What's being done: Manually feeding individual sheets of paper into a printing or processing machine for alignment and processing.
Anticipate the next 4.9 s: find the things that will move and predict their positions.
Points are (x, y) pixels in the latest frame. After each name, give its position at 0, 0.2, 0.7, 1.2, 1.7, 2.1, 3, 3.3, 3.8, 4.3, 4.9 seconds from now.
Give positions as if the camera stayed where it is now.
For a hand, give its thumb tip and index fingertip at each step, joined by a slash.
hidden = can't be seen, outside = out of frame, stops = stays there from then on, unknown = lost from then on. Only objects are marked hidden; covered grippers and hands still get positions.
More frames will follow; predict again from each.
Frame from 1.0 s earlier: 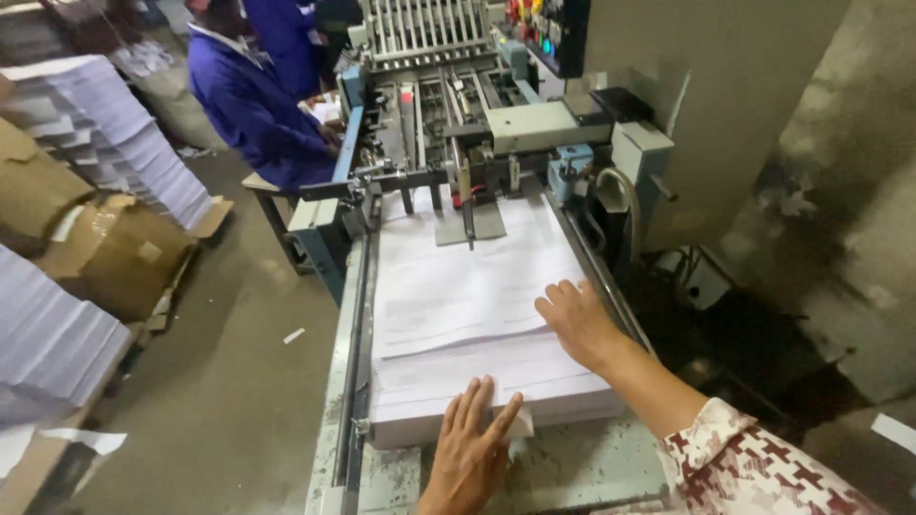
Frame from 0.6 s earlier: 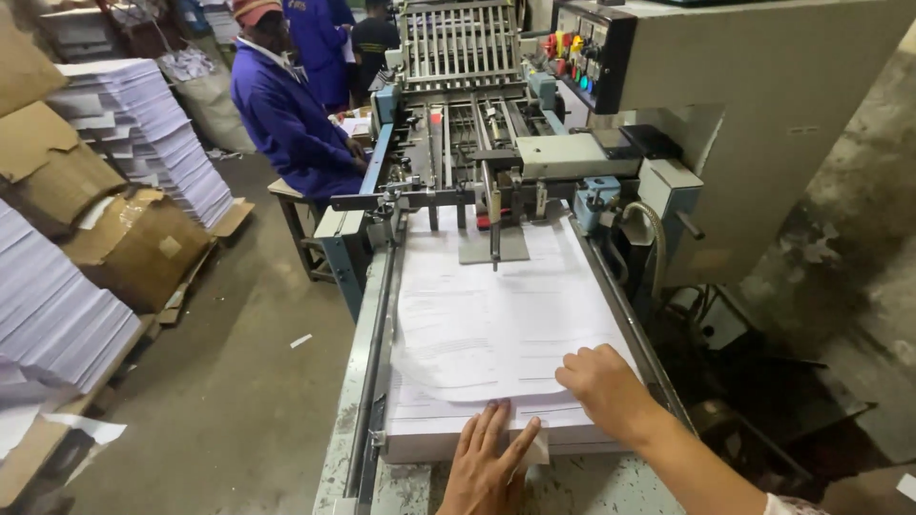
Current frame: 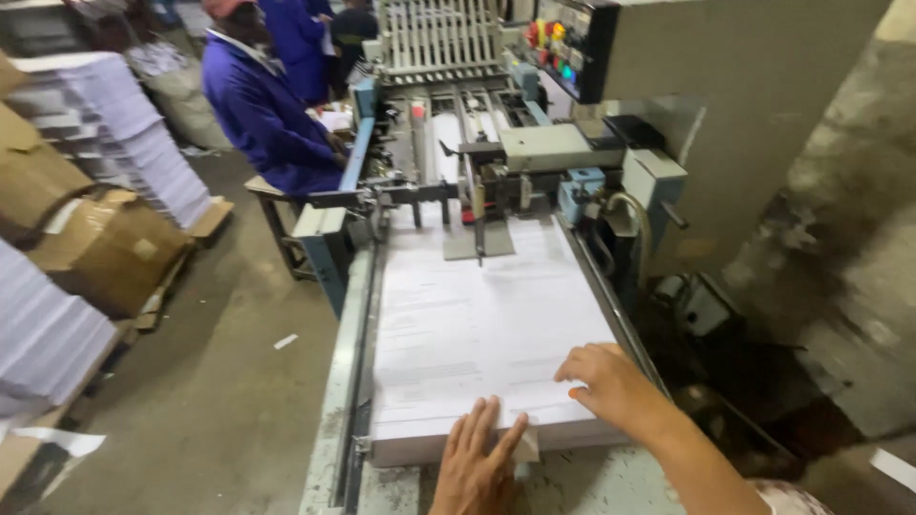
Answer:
white printed paper sheet: hidden hidden hidden hidden (471, 313) (464, 276) hidden hidden hidden hidden hidden
left hand: (512, 473)/(521, 418) (498, 475)/(520, 421) (506, 459)/(523, 418) (507, 463)/(518, 420) (502, 464)/(515, 425) (503, 461)/(513, 420) (489, 465)/(519, 424) (504, 464)/(515, 423) (504, 463)/(516, 425) (483, 465)/(518, 426) (499, 461)/(516, 425)
right hand: (572, 395)/(559, 385) (615, 414)/(590, 383) (611, 387)/(606, 380) (614, 409)/(604, 388) (606, 386)/(606, 388) (612, 411)/(601, 390) (607, 397)/(603, 388) (607, 398)/(601, 386) (602, 387)/(602, 386) stops

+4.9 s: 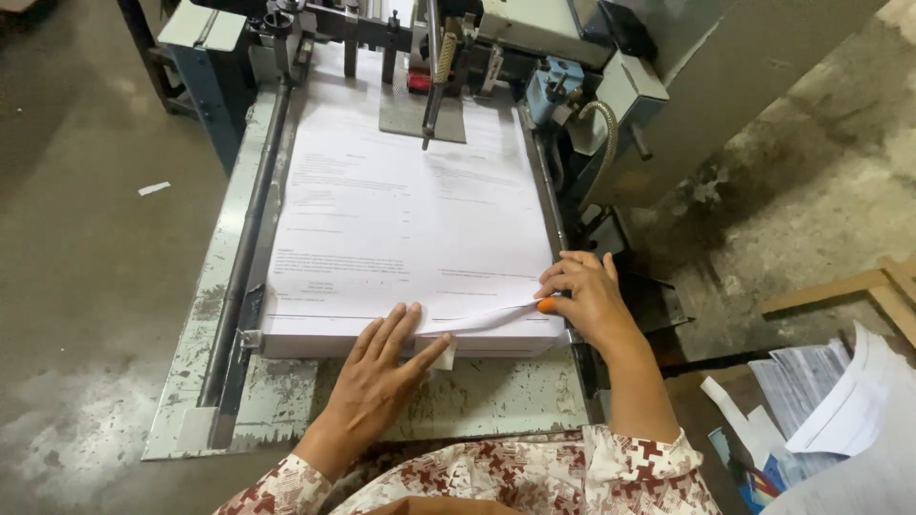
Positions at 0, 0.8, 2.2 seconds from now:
left hand: (415, 368)/(445, 336) (386, 369)/(445, 330) (420, 371)/(451, 337)
right hand: (541, 304)/(536, 305) (540, 327)/(532, 303) (536, 310)/(536, 302)

